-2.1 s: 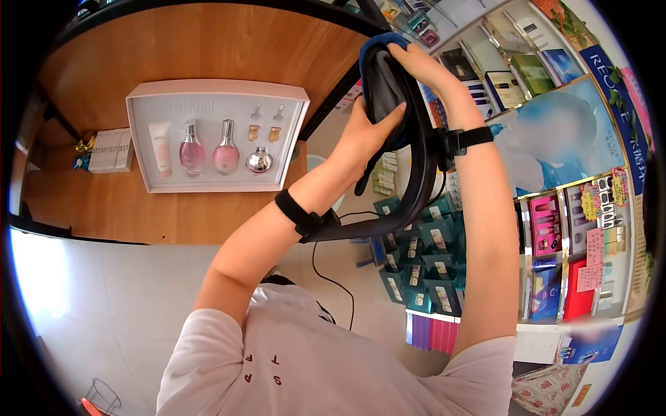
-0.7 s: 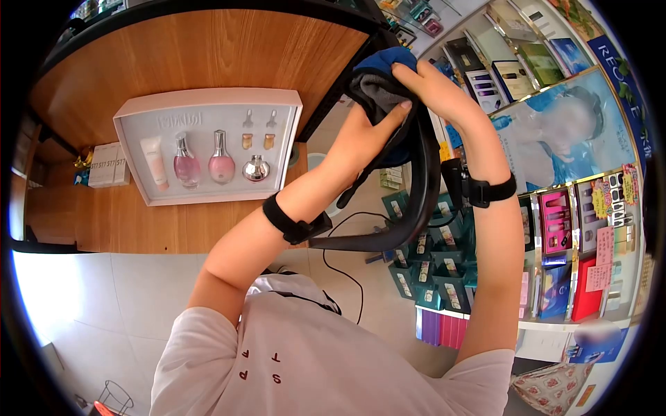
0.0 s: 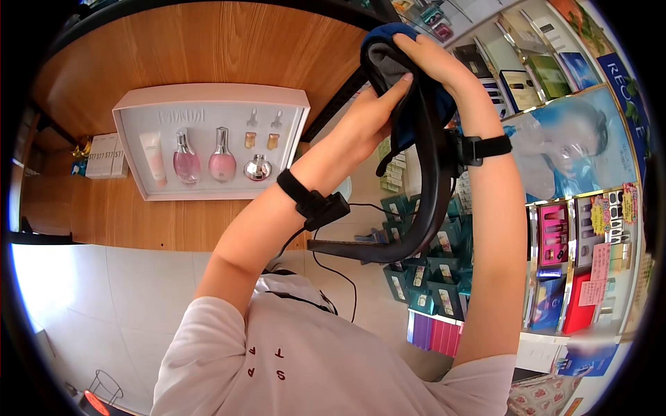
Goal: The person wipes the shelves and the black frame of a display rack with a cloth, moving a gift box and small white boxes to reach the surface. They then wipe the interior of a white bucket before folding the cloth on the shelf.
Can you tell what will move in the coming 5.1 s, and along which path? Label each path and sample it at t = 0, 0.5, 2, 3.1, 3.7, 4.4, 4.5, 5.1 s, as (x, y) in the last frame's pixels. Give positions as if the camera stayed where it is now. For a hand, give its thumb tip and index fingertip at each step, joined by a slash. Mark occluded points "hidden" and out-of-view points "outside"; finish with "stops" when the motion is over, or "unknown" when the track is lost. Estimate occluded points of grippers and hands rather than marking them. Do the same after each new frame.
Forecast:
blue and gray cleaning cloth: (393, 71) (394, 102) (396, 246) (343, 254) (381, 250) (352, 250) (343, 249) (302, 253)
left hand: (409, 74)/(416, 82) (417, 128)/(412, 131) (363, 262)/(365, 238) (321, 253)/(327, 238) (357, 260)/(363, 239) (333, 255)/(335, 239) (327, 253)/(330, 238) (275, 257)/(280, 243)
right hand: (389, 36)/(391, 45) (397, 52)/(408, 61) (404, 241)/(411, 217) (354, 267)/(377, 245) (385, 259)/(410, 238) (354, 260)/(381, 242) (344, 258)/(370, 240) (314, 262)/(325, 256)

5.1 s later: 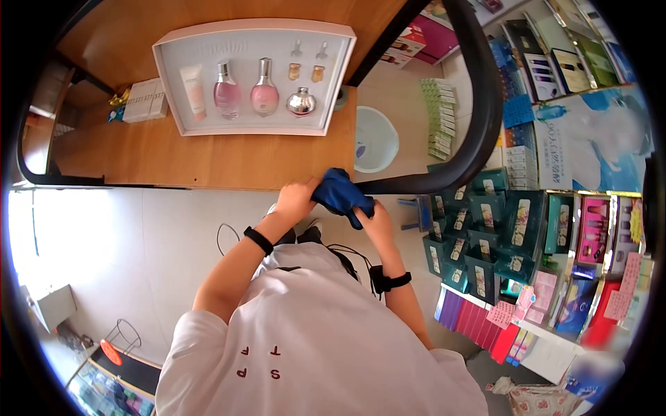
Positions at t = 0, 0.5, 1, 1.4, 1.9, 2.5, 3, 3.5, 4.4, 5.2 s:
blue and gray cleaning cloth: (341, 194) (284, 167) (277, 166) (274, 173) (276, 175) (246, 173) (251, 172) (256, 159) (249, 164) (246, 163)
left hand: (311, 195)/(318, 181) (242, 178)/(245, 156) (240, 187)/(243, 169) (236, 183)/(239, 170) (234, 187)/(243, 171) (201, 182)/(208, 166) (210, 190)/(211, 168) (217, 171)/(217, 150) (206, 172)/(208, 168) (203, 173)/(203, 161)
right hand: (353, 205)/(365, 201) (319, 183)/(336, 173) (311, 184)/(318, 173) (326, 181)/(330, 173) (324, 184)/(329, 176) (297, 167)/(305, 156) (291, 183)/(306, 184) (311, 166)/(322, 158) (292, 182)/(291, 178) (303, 178)/(301, 169)

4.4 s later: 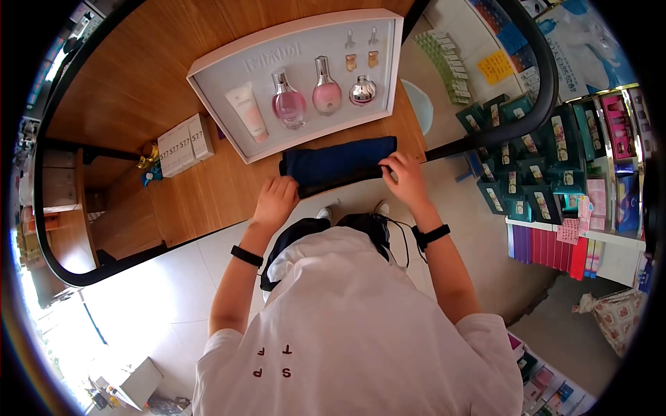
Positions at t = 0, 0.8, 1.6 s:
blue and gray cleaning cloth: (338, 164) (341, 163) (353, 175)
left hand: (293, 189)/(295, 183) (295, 190)/(292, 177) (285, 189)/(279, 176)
right hand: (386, 166)/(384, 162) (400, 158)/(396, 151) (425, 151)/(419, 143)

